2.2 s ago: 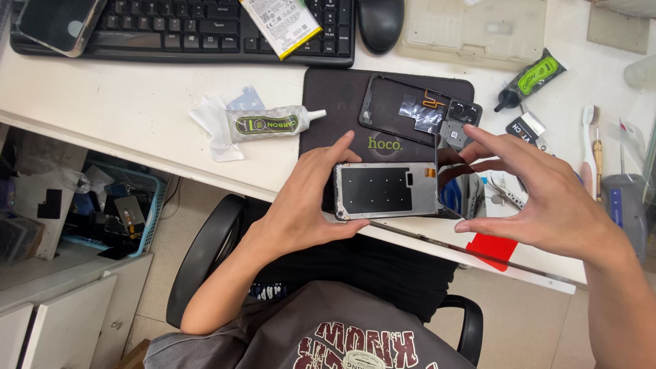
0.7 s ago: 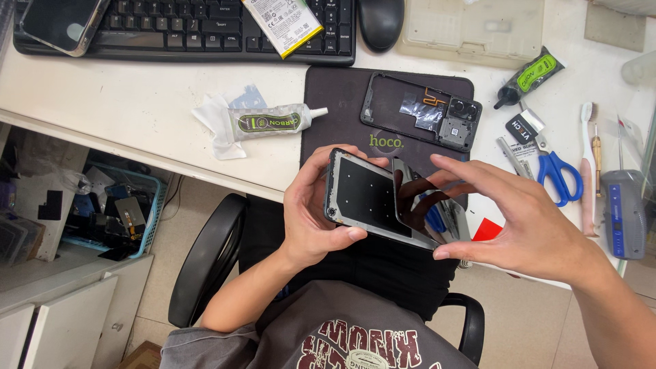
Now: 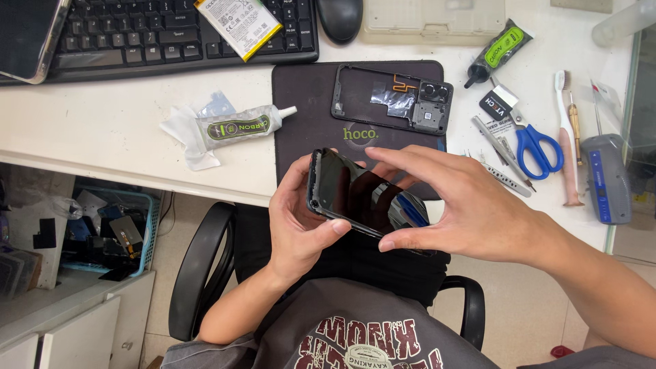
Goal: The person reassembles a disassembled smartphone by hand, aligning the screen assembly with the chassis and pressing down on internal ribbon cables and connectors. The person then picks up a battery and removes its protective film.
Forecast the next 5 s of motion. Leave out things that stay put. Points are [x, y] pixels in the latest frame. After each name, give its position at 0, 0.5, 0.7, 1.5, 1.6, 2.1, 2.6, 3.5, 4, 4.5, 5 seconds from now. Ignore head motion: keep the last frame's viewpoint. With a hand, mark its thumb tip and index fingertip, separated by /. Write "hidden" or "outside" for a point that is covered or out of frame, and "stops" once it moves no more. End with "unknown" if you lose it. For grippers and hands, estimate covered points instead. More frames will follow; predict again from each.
smartphone chassis with circuit board: [354, 201] [359, 203] [364, 206] [363, 249] [362, 253] [359, 248] [345, 225] [350, 221] [375, 157] [361, 185] [365, 194]
black phone screen assembly: [373, 199] [375, 199] [375, 203] [375, 245] [374, 249] [370, 244] [344, 223] [351, 218] hidden hidden hidden
left hand: [350, 221]/[332, 155] [351, 223]/[331, 156] [355, 230]/[339, 159] [354, 291]/[350, 199] [352, 298]/[350, 202] [347, 294]/[344, 198] [266, 184]/[341, 143] [283, 184]/[344, 144] [331, 187]/[315, 139] [302, 168]/[397, 164] [314, 173]/[393, 175]
right hand: [386, 250]/[368, 148] [383, 253]/[367, 162] [385, 257]/[366, 177] [383, 294]/[368, 226] [382, 299]/[369, 234] [377, 299]/[366, 230] [396, 289]/[402, 246] [406, 283]/[392, 268] [415, 213]/[428, 189] [396, 246]/[405, 220] [422, 231]/[440, 218]

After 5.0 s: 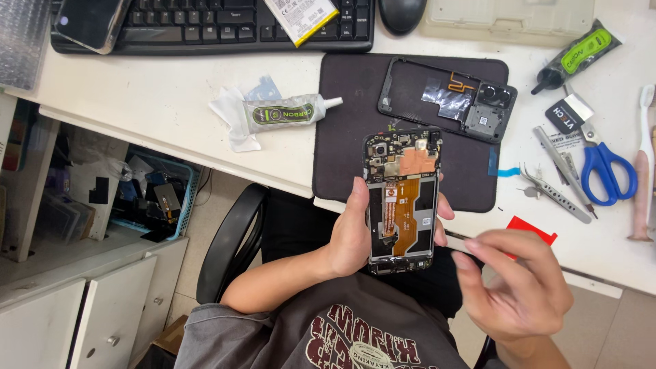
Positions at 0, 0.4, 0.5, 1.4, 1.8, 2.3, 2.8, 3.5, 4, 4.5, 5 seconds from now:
smartphone chassis with circuit board: [402, 201] [410, 215] [414, 223] [419, 234] [419, 236] [418, 236] [417, 237] [417, 237] [415, 247] [407, 239] [402, 238]
left hand: [351, 173]/[435, 184] [377, 194]/[423, 198] [388, 211]/[432, 212] [393, 219]/[429, 238] [395, 221]/[427, 246] [392, 221]/[425, 245] [390, 219]/[417, 247] [388, 223]/[421, 246] [387, 246]/[421, 243] [398, 231]/[438, 227] [390, 221]/[420, 230]
right hand: [458, 247]/[481, 237] [428, 223]/[439, 207] [426, 224]/[434, 209] [424, 225]/[426, 212] [425, 225]/[426, 215] [426, 231]/[423, 216] [426, 235]/[418, 218] [430, 235]/[419, 218] [429, 239]/[423, 228] [465, 230]/[473, 173] [424, 232]/[423, 188]

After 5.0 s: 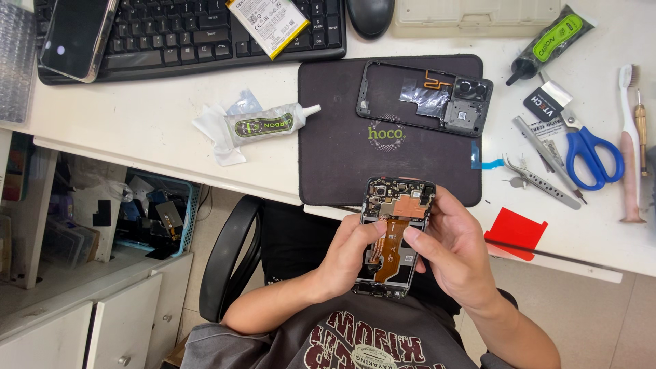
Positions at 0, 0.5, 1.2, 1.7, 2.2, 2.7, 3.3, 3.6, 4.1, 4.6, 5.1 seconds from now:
left hand: [379, 221]/[410, 228] [374, 225]/[413, 230] [373, 225]/[414, 236] [372, 224]/[410, 230] [380, 232]/[397, 243] [377, 255]/[394, 246] [375, 257]/[398, 233] [374, 254]/[396, 232] [379, 237]/[398, 232] [382, 237]/[407, 233] [383, 246]/[401, 233]
right hand: [412, 230]/[410, 186] [396, 235]/[392, 186] [395, 231]/[390, 199] [392, 229]/[391, 209] [391, 228]/[391, 210] [391, 228]/[392, 210] [393, 223]/[394, 206] [393, 223]/[395, 206] [395, 226]/[395, 207] [421, 233]/[456, 186] [411, 240]/[424, 227]

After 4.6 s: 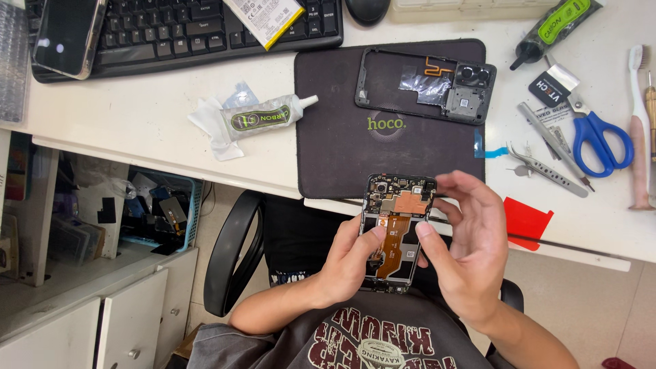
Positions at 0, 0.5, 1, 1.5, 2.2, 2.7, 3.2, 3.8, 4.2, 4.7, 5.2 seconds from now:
left hand: [380, 231]/[405, 226] [381, 240]/[399, 227] [381, 230]/[396, 236] [372, 235]/[401, 224] [370, 237]/[399, 211] [369, 236]/[401, 214] [385, 234]/[406, 226] [386, 227]/[396, 245] [384, 230]/[391, 247] stops
right hand: [419, 226]/[453, 177] [410, 233]/[422, 220] [415, 228]/[435, 211] [393, 225]/[402, 222] [395, 230]/[394, 220] [396, 223]/[403, 216] [405, 226]/[415, 211] [401, 233]/[412, 188] [402, 233]/[413, 188] [396, 232]/[399, 221] [400, 232]/[401, 231]

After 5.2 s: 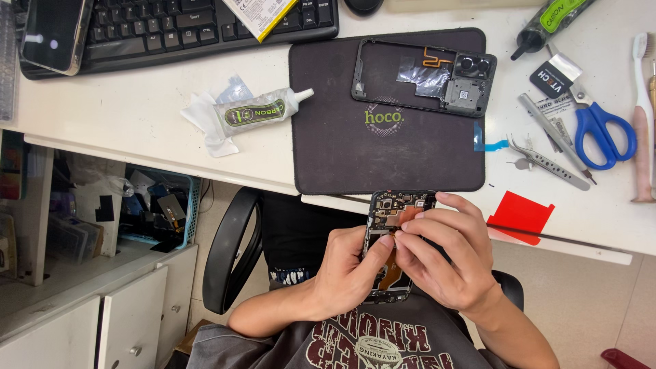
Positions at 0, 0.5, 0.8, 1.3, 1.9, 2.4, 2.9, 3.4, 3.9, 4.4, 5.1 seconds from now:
left hand: [386, 237]/[390, 251] [385, 236]/[388, 252] [382, 234]/[387, 248] [381, 235]/[383, 254] [378, 238]/[376, 262] [380, 242]/[374, 262] [380, 244]/[376, 265] [381, 245]/[379, 264] [383, 244]/[378, 264] [382, 241]/[379, 262] [381, 243]/[382, 260]
right hand: [399, 232]/[400, 230] [395, 235]/[394, 232] [393, 237]/[391, 230] [391, 241]/[387, 234] [388, 250]/[383, 244] [390, 257]/[383, 249] [389, 250]/[383, 247] [392, 249]/[384, 237] [395, 249]/[390, 234] [391, 244]/[389, 234] [395, 252]/[384, 241]

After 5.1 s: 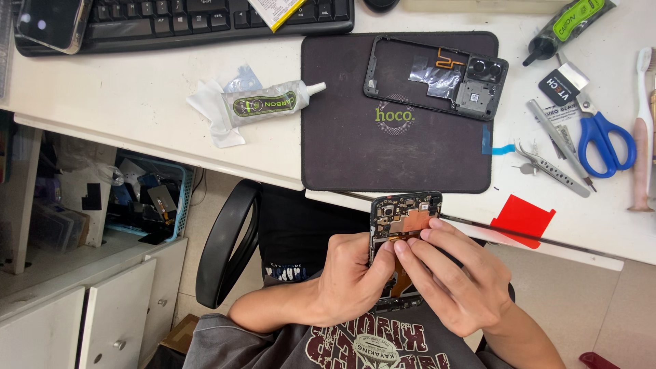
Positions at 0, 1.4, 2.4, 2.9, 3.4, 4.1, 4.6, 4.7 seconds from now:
smartphone chassis with circuit board: [401, 252] [399, 254] [399, 239] [399, 241] [403, 244] [400, 239] stops
left hand: [392, 242]/[391, 259] [392, 244]/[384, 263] [385, 224]/[387, 248] [388, 228]/[392, 250] [395, 250]/[390, 256] [388, 243]/[395, 247] [388, 238]/[390, 245] [390, 239]/[389, 246]
right hand: [407, 252]/[398, 241] [408, 252]/[397, 235] [395, 270]/[388, 260] [398, 263]/[393, 248] [404, 257]/[398, 243] [405, 249]/[406, 236] [401, 228]/[407, 218] [396, 225]/[402, 216]

